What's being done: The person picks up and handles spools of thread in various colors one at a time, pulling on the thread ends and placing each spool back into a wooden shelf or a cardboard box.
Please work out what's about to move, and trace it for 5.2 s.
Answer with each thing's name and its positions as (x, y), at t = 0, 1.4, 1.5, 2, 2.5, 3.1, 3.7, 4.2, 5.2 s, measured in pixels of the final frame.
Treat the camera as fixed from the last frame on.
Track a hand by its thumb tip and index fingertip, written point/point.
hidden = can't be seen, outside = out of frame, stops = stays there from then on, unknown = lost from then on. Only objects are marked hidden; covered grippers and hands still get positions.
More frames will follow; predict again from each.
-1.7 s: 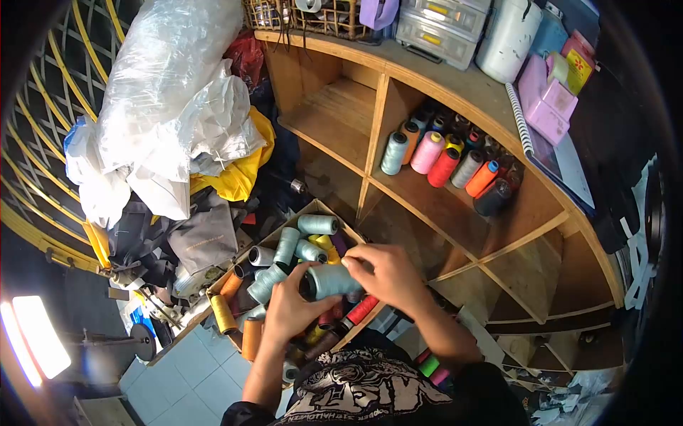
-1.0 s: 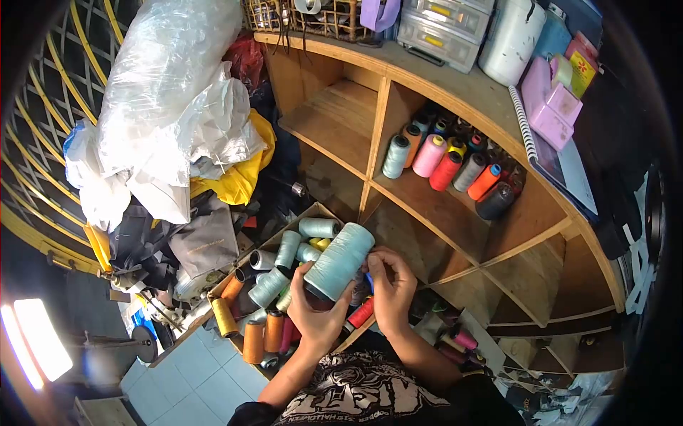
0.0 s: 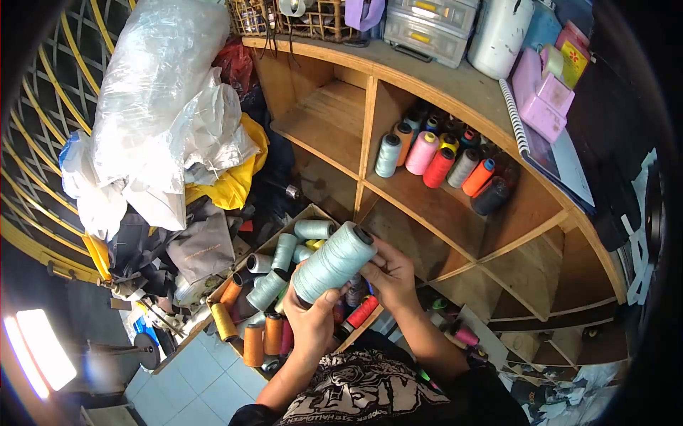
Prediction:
large pale blue thread spool: (333, 263) (458, 179) stops
maroon thread spool: hidden (327, 300) (331, 294) (357, 270) (349, 265) (341, 264) (351, 266) (352, 271) (376, 270)
left hand: (335, 290)/(315, 260) (337, 314)/(315, 289) (334, 312)/(317, 282) (366, 296)/(352, 257) (360, 286)/(342, 252) (351, 284)/(328, 251) (354, 293)/(339, 261) (364, 296)/(330, 262) (336, 266)/(342, 269)
right hand: (359, 267)/(359, 233) (448, 187)/(469, 173) (448, 193)/(470, 179) (364, 279)/(363, 256) (366, 270)/(366, 265) (357, 274)/(358, 272) (362, 280)/(353, 260) (361, 279)/(351, 257) (387, 281)/(372, 254)

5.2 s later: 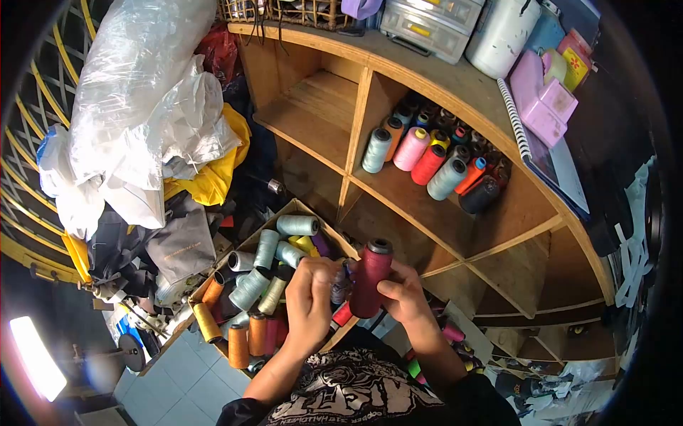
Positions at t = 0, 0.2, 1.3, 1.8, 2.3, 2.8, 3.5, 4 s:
maroon thread spool: (370, 278) (374, 277) (456, 210) (466, 191) stops
slim red thread spool: (343, 313) (343, 313) (343, 313) (351, 308) (350, 291) (379, 258) (348, 252) (346, 254)
left hand: (325, 270)/(331, 272) (360, 275)/(351, 263) (344, 289)/(339, 295) (340, 324)/(335, 314) (338, 315)/(336, 296) (367, 295)/(358, 266) (349, 281)/(332, 257) (343, 283)/(326, 259)
right hand: (379, 286)/(362, 256) (378, 290)/(367, 259) (450, 212)/(463, 200) (457, 199)/(473, 198) (457, 212)/(467, 211) (373, 277)/(370, 257) (355, 270)/(356, 243) (357, 263)/(359, 257)

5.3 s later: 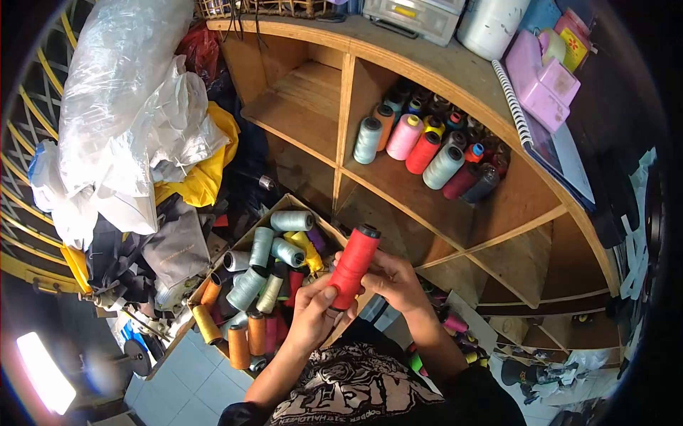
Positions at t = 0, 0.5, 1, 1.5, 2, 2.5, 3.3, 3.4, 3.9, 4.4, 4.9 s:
slim red thread spool: (353, 266) (340, 257) (341, 257) (355, 268) (391, 154) (388, 146) stops
navy thread spool: hidden hidden hidden hidden hidden hidden (329, 264) (334, 264) (312, 256) (334, 278) (314, 253)
left hand: (331, 289)/(353, 276) (341, 286)/(333, 259) (341, 286)/(331, 260) (344, 289)/(327, 250) (314, 327)/(306, 315) (299, 323)/(299, 321) (301, 277)/(304, 270) (304, 279)/(308, 271) (288, 278)/(296, 275) (303, 287)/(313, 285) (299, 279)/(296, 273)
right hand: (361, 285)/(349, 249) (348, 276)/(359, 262) (377, 256)/(366, 247) (357, 279)/(349, 256) (380, 159)/(395, 147) (382, 161)/(399, 151) (354, 284)/(347, 254) (360, 279)/(354, 253) (359, 261)/(352, 251) (352, 258)/(350, 256) (345, 257)/(350, 250)

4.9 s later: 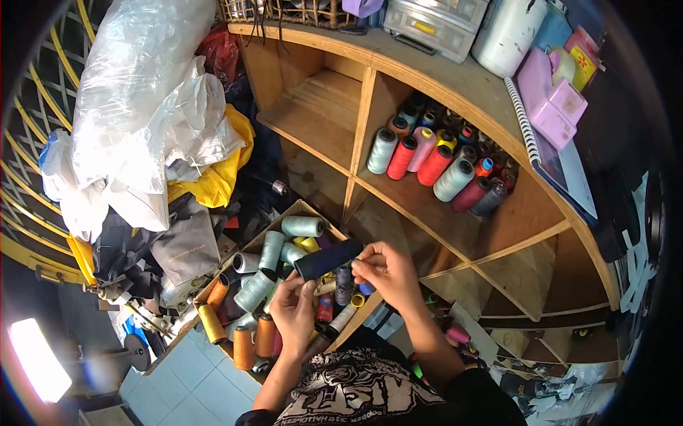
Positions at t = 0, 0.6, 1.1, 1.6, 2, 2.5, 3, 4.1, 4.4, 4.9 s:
navy thread spool: (328, 259) (346, 267) (349, 265) (404, 213) (418, 168) stops
large red thread spool: hidden hidden hidden hidden hidden hidden (297, 320) (360, 245) (377, 236) (405, 230)
left hand: (311, 283)/(307, 277) (316, 286)/(325, 289) (315, 282)/(328, 281) (332, 299)/(338, 299) (314, 344)/(304, 332) (299, 342)/(297, 336) (310, 329)/(312, 309) (365, 274)/(366, 263) (370, 285)/(372, 284) (398, 291)/(388, 283)
right hand: (357, 263)/(362, 258) (357, 272)/(363, 247) (368, 265)/(366, 248) (389, 229)/(397, 221) (405, 177)/(428, 173) (408, 183)/(425, 181) (383, 225)/(390, 219) (386, 259)/(387, 233) (402, 249)/(400, 229) (429, 250)/(433, 229)

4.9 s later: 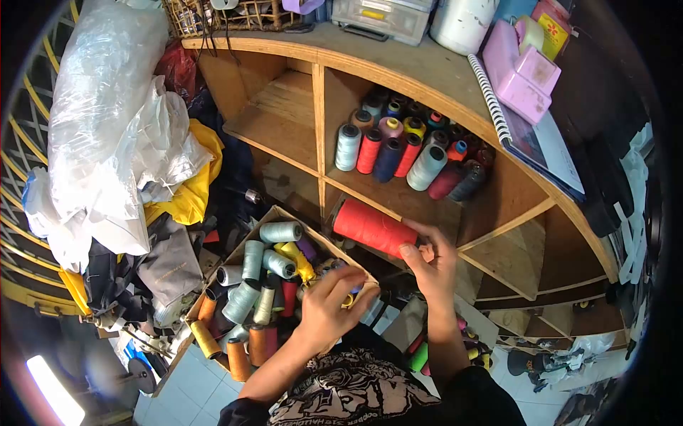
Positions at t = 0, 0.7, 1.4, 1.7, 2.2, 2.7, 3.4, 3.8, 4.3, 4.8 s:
large red thread spool: (374, 228) (366, 239) (371, 228) (362, 235) (379, 222) (412, 195) (441, 174) (400, 278) (367, 282) (345, 243)
left hand: (375, 291)/(363, 285) (369, 284)/(383, 266) (359, 278)/(355, 270) (368, 281)/(373, 265) (362, 294)/(366, 283) (356, 330)/(357, 323) (317, 328)/(320, 323) (276, 261)/(280, 262) (328, 270)/(334, 269) (336, 272)/(330, 266)
right hand: (401, 246)/(404, 223) (394, 246)/(394, 238) (406, 232)/(397, 233) (397, 240)/(395, 235) (415, 224)/(405, 226) (445, 201)/(432, 200) (479, 181)/(461, 175) (406, 274)/(406, 256) (410, 240)/(391, 239) (378, 252)/(382, 234)

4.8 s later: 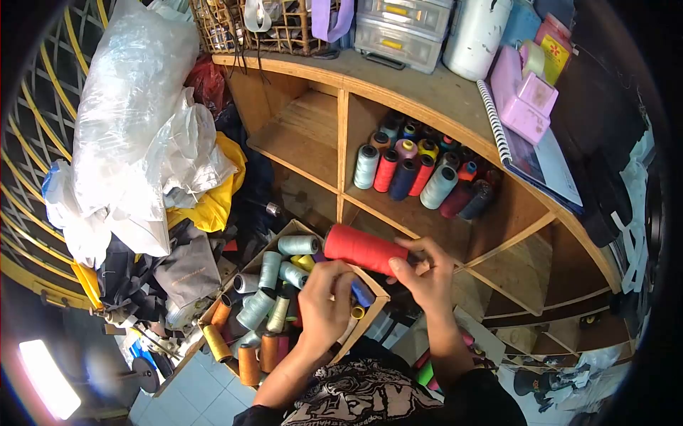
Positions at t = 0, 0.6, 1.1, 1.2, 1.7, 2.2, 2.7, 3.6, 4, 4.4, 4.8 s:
large red thread spool: (365, 249) (340, 268) (390, 249) (426, 240) (465, 218) (469, 220) (468, 223) (474, 222) stops
yellow thread spool: (313, 351) (313, 351) (313, 351) (313, 351) (315, 342) (316, 332) (318, 323) (344, 282) (334, 270) (359, 312) (360, 277)
left hand: (354, 278)/(349, 272) (330, 287)/(332, 255) (340, 290)/(338, 276) (338, 316)/(333, 299) (328, 343)/(313, 334) (316, 347)/(312, 338) (318, 329)/(310, 308) (337, 307)/(331, 277) (328, 296)/(322, 275) (348, 327)/(345, 300) (343, 298)/(346, 281)
right hand: (392, 260)/(396, 245) (382, 274)/(370, 266) (424, 250)/(420, 242) (447, 242)/(456, 231) (470, 210)/(482, 196) (483, 210)/(488, 192) (476, 223)/(485, 201) (371, 286)/(365, 261) (363, 301)/(359, 302) (376, 274)/(376, 271) (370, 288)/(366, 291)

